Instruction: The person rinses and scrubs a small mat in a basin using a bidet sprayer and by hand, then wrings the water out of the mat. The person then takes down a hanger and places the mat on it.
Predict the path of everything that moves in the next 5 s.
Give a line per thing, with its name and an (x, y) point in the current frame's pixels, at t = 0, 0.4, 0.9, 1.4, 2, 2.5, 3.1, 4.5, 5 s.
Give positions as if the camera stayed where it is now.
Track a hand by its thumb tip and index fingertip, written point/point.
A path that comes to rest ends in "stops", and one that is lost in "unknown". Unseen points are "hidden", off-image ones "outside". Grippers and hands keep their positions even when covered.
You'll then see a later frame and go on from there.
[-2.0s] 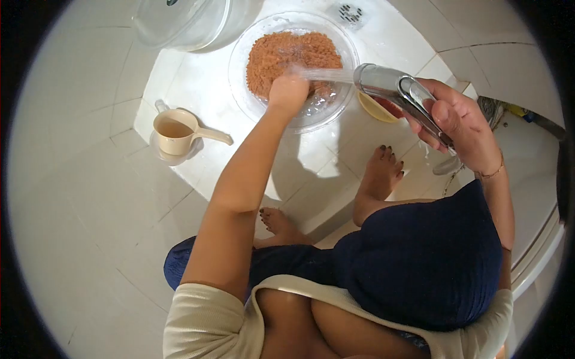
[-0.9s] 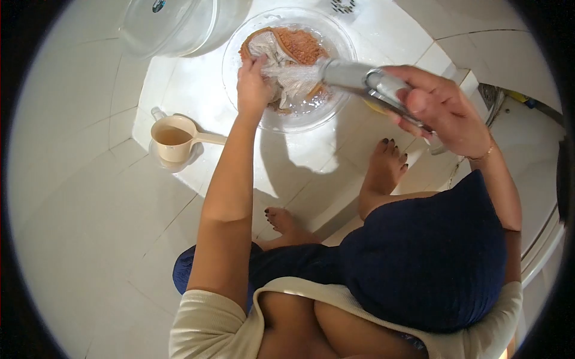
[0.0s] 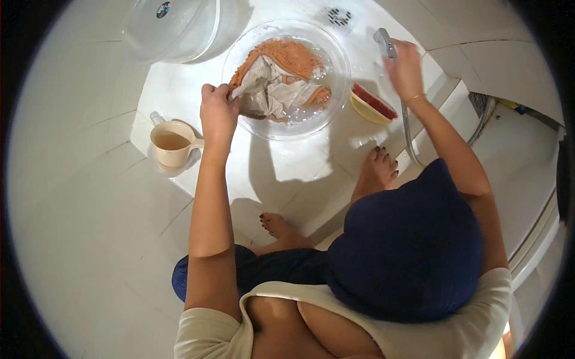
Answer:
orange shaggy mat with beige backing: (279, 81) (267, 79) (166, 96) (42, 227) (279, 81) (285, 69) (267, 81) (72, 137) (108, 70)
chrome bidet sprayer: (386, 47) (357, 54) stops
left hand: (237, 100)/(230, 87) (215, 106)/(204, 97) (73, 154)/(77, 143) unknown
right hand: (387, 56)/(391, 40) (305, 70)/(305, 62) outside unknown

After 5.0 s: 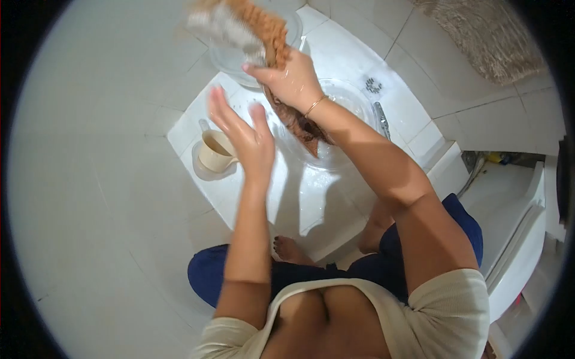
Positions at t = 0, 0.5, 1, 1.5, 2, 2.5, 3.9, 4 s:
orange shaggy mat with beige backing: (270, 58) (253, 45) (269, 96) (250, 132) (237, 109) (247, 105) (236, 91) (236, 91)
left hand: (287, 105)/(246, 86) (294, 89)/(286, 70) (290, 104)/(289, 103) (193, 130)/(205, 129) (215, 82)/(221, 91) (195, 100)/(209, 102) (194, 84)/(204, 86) (196, 83)/(206, 84)
right hand: (250, 71)/(260, 67) (208, 48)/(230, 65) (313, 119)/(298, 146) (330, 87)/(294, 83) (249, 149)/(250, 140) (290, 110)/(278, 116) (289, 86)/(289, 88) (290, 90)/(282, 103)

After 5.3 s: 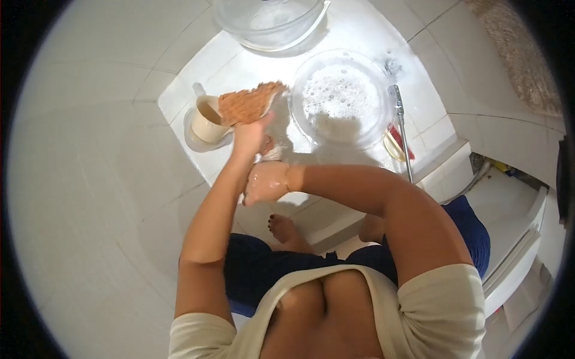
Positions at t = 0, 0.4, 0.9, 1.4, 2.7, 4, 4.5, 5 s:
orange shaggy mat with beige backing: (252, 115) (149, 126) (153, 142) (144, 142) (124, 144) (77, 106) hidden hidden
chrome bidet sprayer: (397, 102) (397, 102) (397, 102) (397, 102) (366, 87) (91, 341) hidden hidden
shallow clear plastic basin: (341, 99) (343, 99) (324, 95) (334, 86) (313, 90) stops
left hand: (266, 111)/(264, 117) (100, 123)/(111, 119) (94, 140)/(102, 143) (93, 141)/(101, 144) (94, 139)/(105, 134) (76, 131)/(101, 107) unknown
right hand: (259, 195)/(254, 193) (327, 154)/(320, 135) (347, 103)/(342, 98) (369, 86)/(369, 86) (362, 77)/(361, 89) unknown

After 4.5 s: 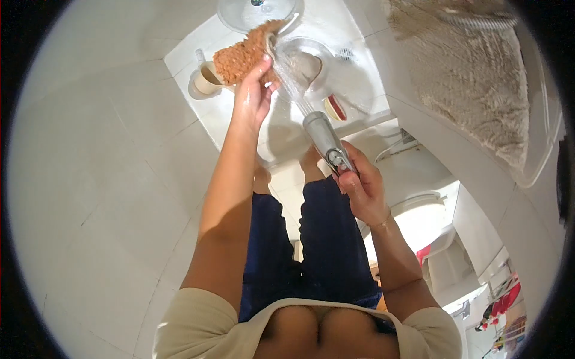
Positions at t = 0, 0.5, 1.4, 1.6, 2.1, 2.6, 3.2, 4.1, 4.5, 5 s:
orange shaggy mat with beige backing: (259, 57) (288, 94) (264, 110) (272, 97) (281, 87) (280, 80) (274, 80) (259, 93) (261, 98) (262, 102)
chrome bidet sprayer: (330, 148) (376, 159) (276, 188) (307, 161) (330, 137) (328, 146) (338, 153) (327, 169) (305, 173) (300, 172)
left hand: (269, 60)/(269, 53) (271, 80)/(276, 72) (259, 99)/(260, 93) (265, 90)/(267, 88) (256, 76)/(260, 71) (256, 70)/(263, 64) (242, 72)/(253, 65) (237, 90)/(240, 84) (257, 106)/(252, 97) (265, 121)/(256, 103)
right hand: (333, 177)/(334, 150) (381, 184)/(369, 160) (286, 203)/(289, 181) (310, 180)/(313, 161) (334, 154)/(334, 143) (335, 161)/(334, 145) (347, 169)/(344, 153) (337, 186)/(333, 165) (317, 190)/(314, 166) (312, 186)/(311, 163)

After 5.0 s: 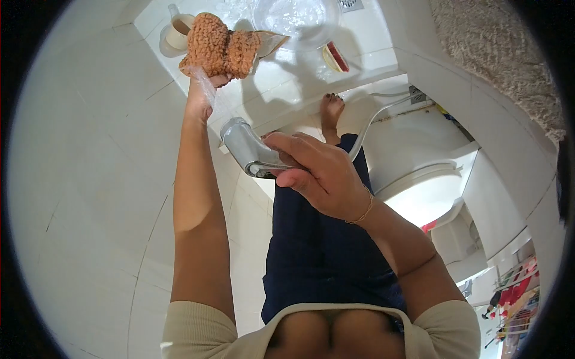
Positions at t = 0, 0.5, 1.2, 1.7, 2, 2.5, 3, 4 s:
orange shaggy mat with beige backing: (225, 49) (217, 55) (219, 54) (214, 55) (212, 58) (216, 56) (209, 69) (132, 154)
chrome bidet sprayer: (253, 154) (276, 127) (269, 132) (280, 114) (290, 101) (329, 27) (304, 24) (304, 24)
left hand: (230, 73)/(219, 53) (222, 72)/(212, 55) (200, 62)/(199, 56) (188, 63)/(191, 57) (186, 67)/(190, 60) (182, 70)/(190, 59) (163, 105)/(178, 82) (176, 147)/(164, 128)
right hand: (279, 174)/(281, 131) (294, 154)/(294, 123) (285, 149)/(287, 122) (296, 130)/(297, 106) (303, 116)/(302, 97) (315, 32)/(324, 30) (287, 46)/(285, 64) (141, 175)/(132, 159)

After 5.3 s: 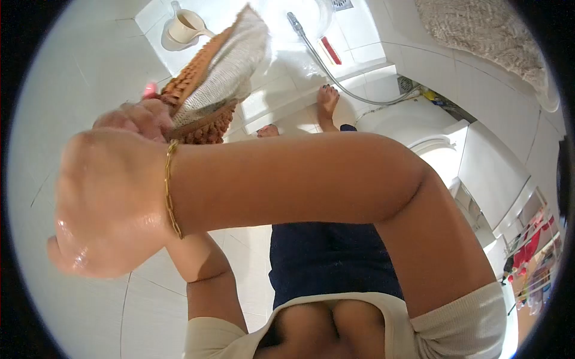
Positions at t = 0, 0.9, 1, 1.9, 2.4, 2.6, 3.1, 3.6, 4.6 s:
orange shaggy mat with beige backing: (202, 94) (141, 114) (144, 104) (169, 68) (197, 60) (217, 54) (211, 58) (229, 35) (187, 61)
left hand: (127, 141)/(108, 92) (120, 98)/(107, 85) (136, 82)/(125, 80) (223, 59)/(208, 52) (249, 75)/(224, 65) (199, 96)/(197, 83) (182, 19)/(190, 31) (160, 25)/(172, 32) (171, 20)/(186, 31)
right hand: (111, 240)/(112, 221) (166, 153)/(157, 109) (168, 128)/(167, 94) (159, 120)/(158, 99) (276, 37)/(248, 65) (304, 28)/(261, 25) (228, 46)/(232, 67) (268, 61)/(294, 37) (201, 138)/(204, 143)

